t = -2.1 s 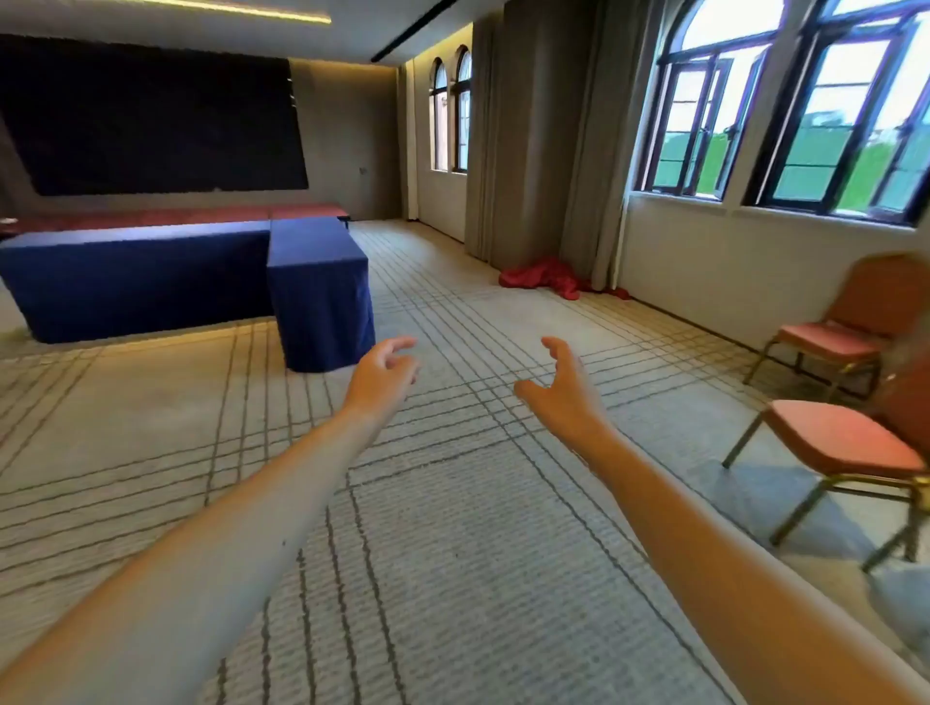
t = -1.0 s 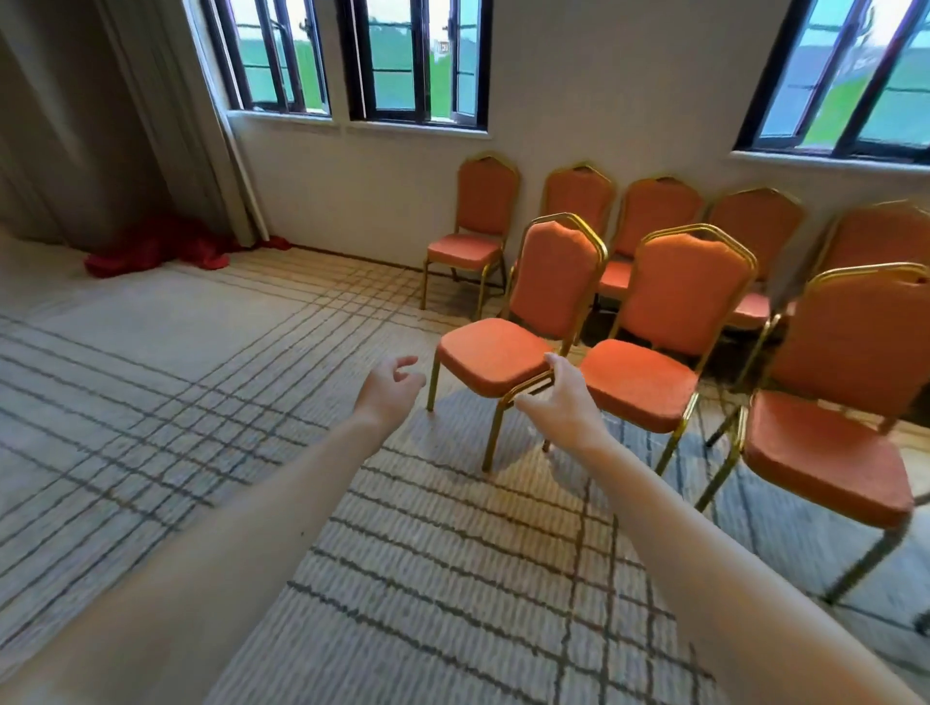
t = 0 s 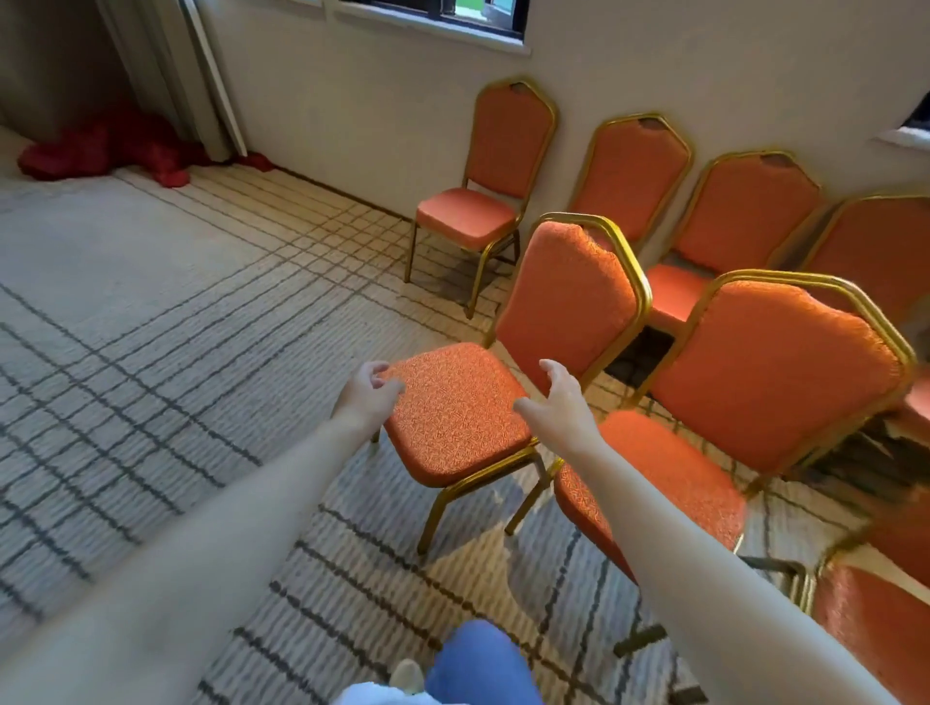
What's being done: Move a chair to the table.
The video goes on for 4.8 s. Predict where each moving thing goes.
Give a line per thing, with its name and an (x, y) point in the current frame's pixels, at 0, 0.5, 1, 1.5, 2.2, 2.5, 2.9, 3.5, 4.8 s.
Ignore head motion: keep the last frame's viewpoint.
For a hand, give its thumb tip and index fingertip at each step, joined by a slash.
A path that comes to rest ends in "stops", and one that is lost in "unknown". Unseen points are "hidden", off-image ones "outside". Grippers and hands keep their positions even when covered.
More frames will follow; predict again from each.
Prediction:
orange banquet chair with gold frame: (468, 407) (468, 407) (468, 407) (468, 407) (462, 404) (459, 402) (460, 398) (463, 329) (321, 283)
left hand: (402, 379)/(388, 363) (412, 318)/(397, 320) (401, 359)/(388, 358) (394, 387)/(378, 391) (390, 385)/(385, 407) (388, 386)/(382, 408) (383, 384)/(375, 406) (358, 312)/(348, 360) (178, 271)/(180, 325)
right hand: (514, 396)/(545, 356) (500, 304)/(509, 286) (486, 329)/(492, 318) (475, 355)/(487, 350) (480, 357)/(488, 368) (479, 357)/(487, 367) (480, 351)/(488, 363) (476, 268)/(487, 289) (337, 223)/(351, 249)

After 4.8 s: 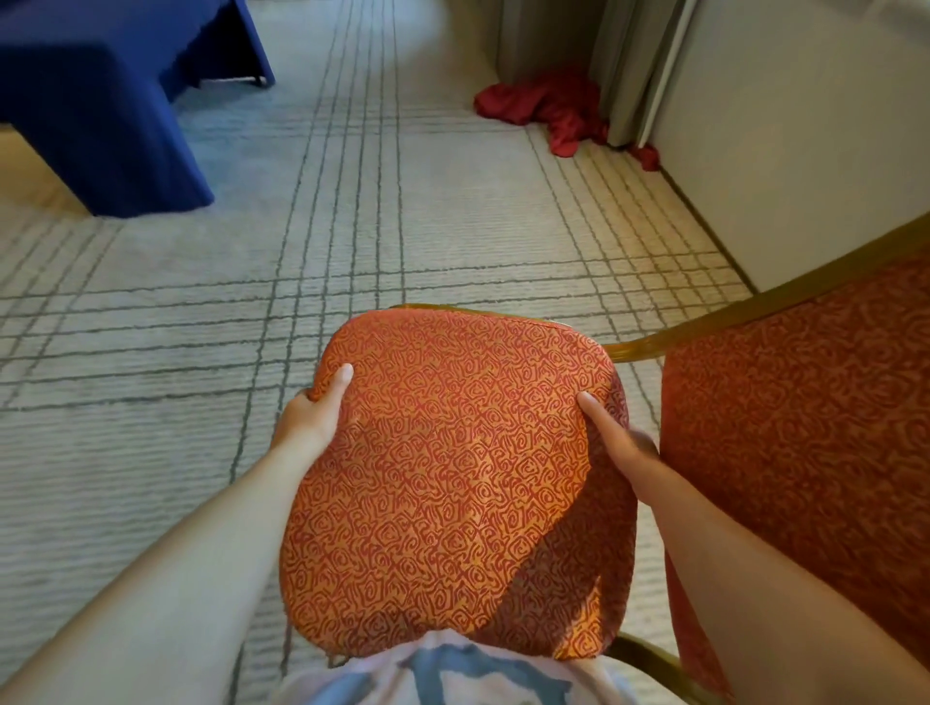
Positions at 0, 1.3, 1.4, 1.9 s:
orange banquet chair with gold frame: (482, 472) (377, 123) (365, 101) (353, 43)
left hand: (344, 362)/(329, 401) (304, 88)/(298, 120) (293, 65)/(289, 97) (292, 15)/(289, 48)
right hand: (578, 394)/(584, 419) (420, 89)/(437, 122) (408, 70)/(424, 102) (386, 14)/(401, 45)

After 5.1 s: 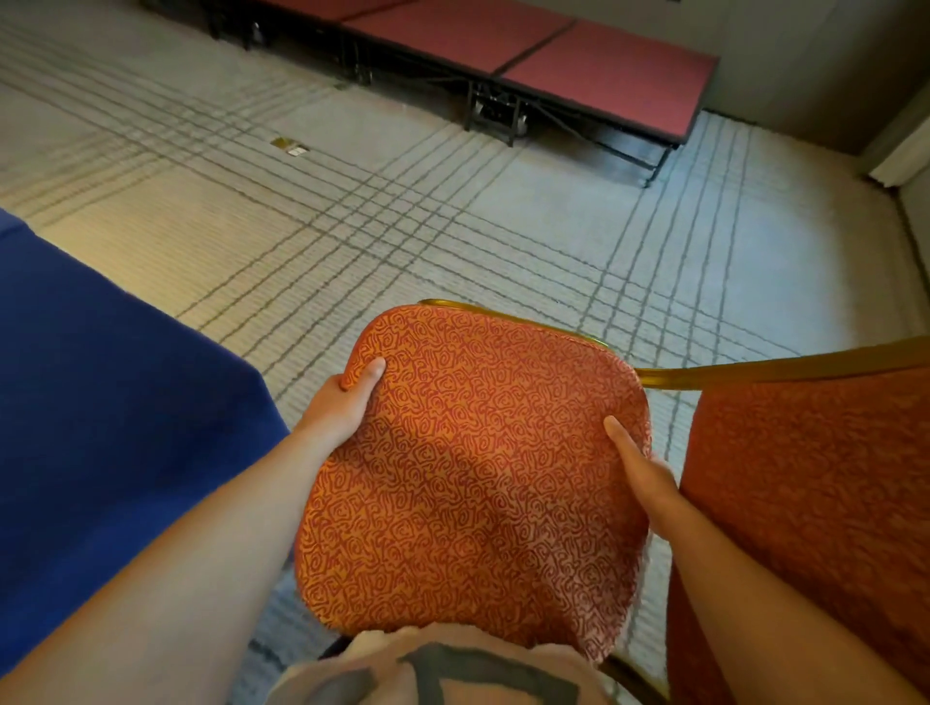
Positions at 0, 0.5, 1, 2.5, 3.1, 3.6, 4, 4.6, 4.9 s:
orange banquet chair with gold frame: (503, 468) (443, 249) (359, 156) (25, 34) outside outside outside outside outside
left hand: (379, 352)/(364, 380) (340, 153)/(336, 194) (254, 90)/(257, 132) outside outside outside outside outside outside
right hand: (607, 412)/(611, 437) (509, 181)/(519, 212) (392, 90)/(406, 125) outside/(61, 18) outside outside outside outside outside

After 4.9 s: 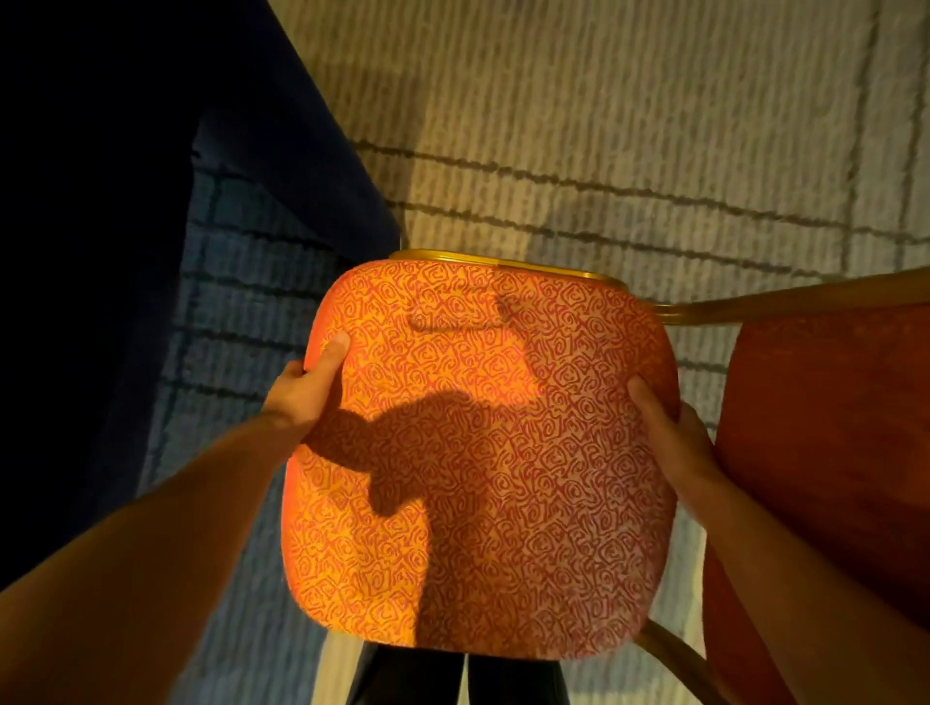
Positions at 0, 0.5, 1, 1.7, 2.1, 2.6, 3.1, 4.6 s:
orange banquet chair with gold frame: (503, 448) (520, 450) (520, 450) (520, 450) (520, 450) (520, 450) (495, 436) (328, 377)
left hand: (347, 332)/(341, 381) (367, 393)/(326, 392) (451, 595)/(363, 497) unknown
right hand: (631, 374)/(641, 389) (625, 433)/(658, 408) (872, 576)/(874, 504) unknown

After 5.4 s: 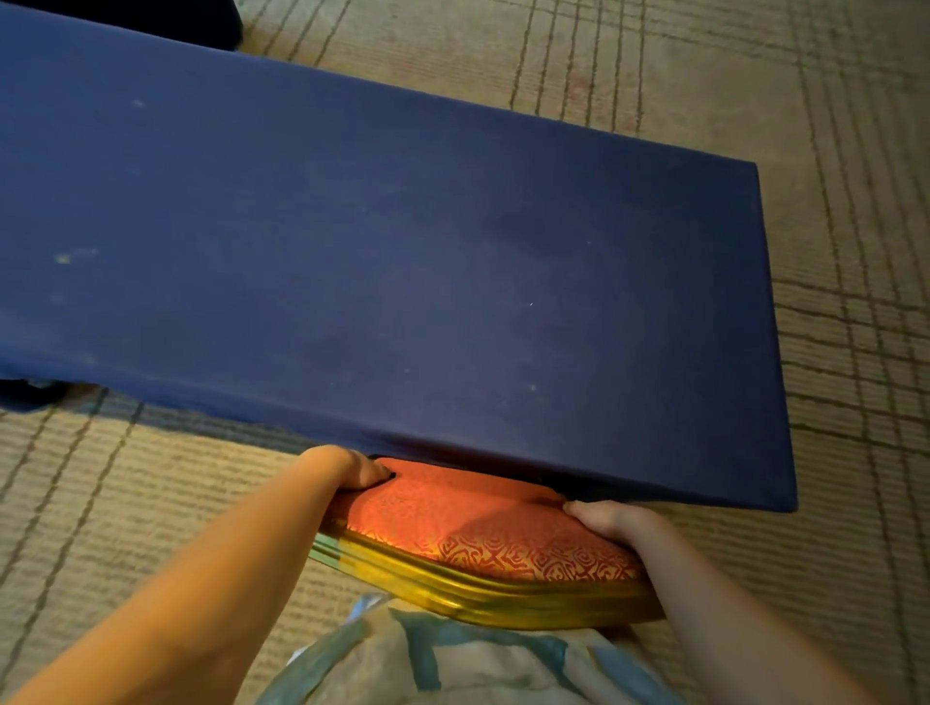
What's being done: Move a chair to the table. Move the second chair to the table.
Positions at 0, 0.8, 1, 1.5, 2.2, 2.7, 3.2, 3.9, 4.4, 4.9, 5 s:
orange banquet chair with gold frame: (472, 501) (490, 428) (490, 428) (490, 428) hidden hidden hidden hidden hidden hidden hidden
left hand: (394, 466)/(358, 467) (535, 535)/(528, 519) (631, 569)/(631, 524) outside outside outside outside outside outside outside outside
right hand: (562, 497)/(581, 510) (643, 587)/(669, 535) (784, 673)/(825, 609) outside outside outside outside outside outside outside outside

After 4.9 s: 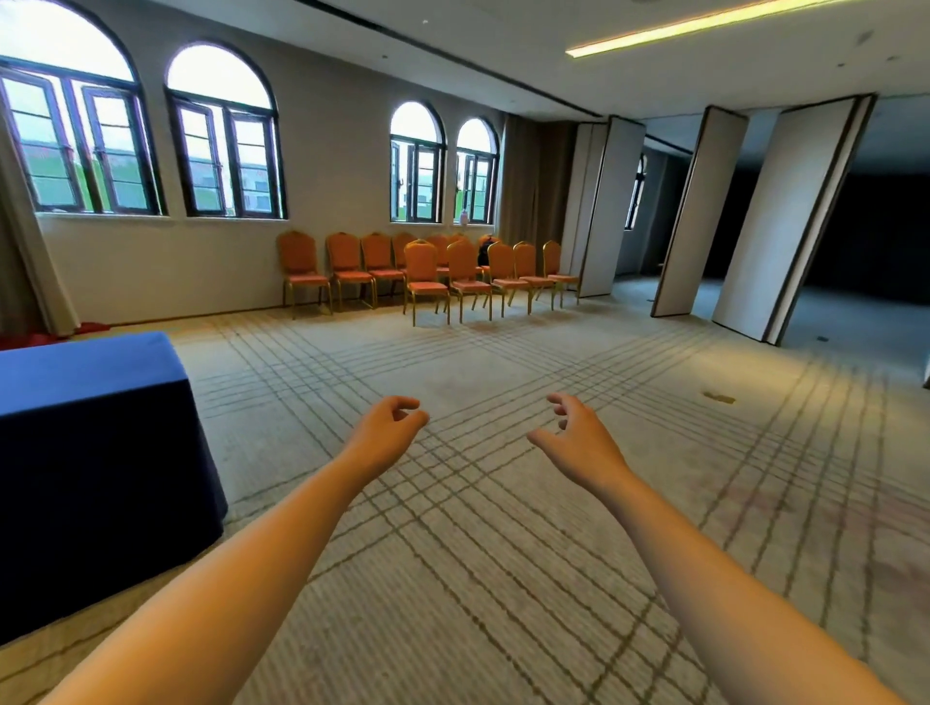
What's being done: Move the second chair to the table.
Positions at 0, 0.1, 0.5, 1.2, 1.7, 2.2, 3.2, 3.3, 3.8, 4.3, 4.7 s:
left hand: (426, 408)/(420, 402) (437, 365)/(431, 363) (466, 323)/(462, 322) (486, 275)/(482, 277) (485, 253)/(482, 254) (491, 245)/(490, 246) (481, 238)/(479, 239) (479, 236)/(477, 238) (471, 236)/(468, 237) (458, 235)/(456, 236) (450, 238)/(447, 240)
right hand: (527, 424)/(545, 390) (521, 381)/(537, 355) (524, 330)/(534, 317) (522, 278)/(527, 270) (512, 258)/(517, 252) (514, 247)/(517, 242) (497, 238)/(500, 235) (496, 236)/(498, 233) (485, 235)/(485, 232) (472, 235)/(472, 233) (459, 237)/(458, 236)

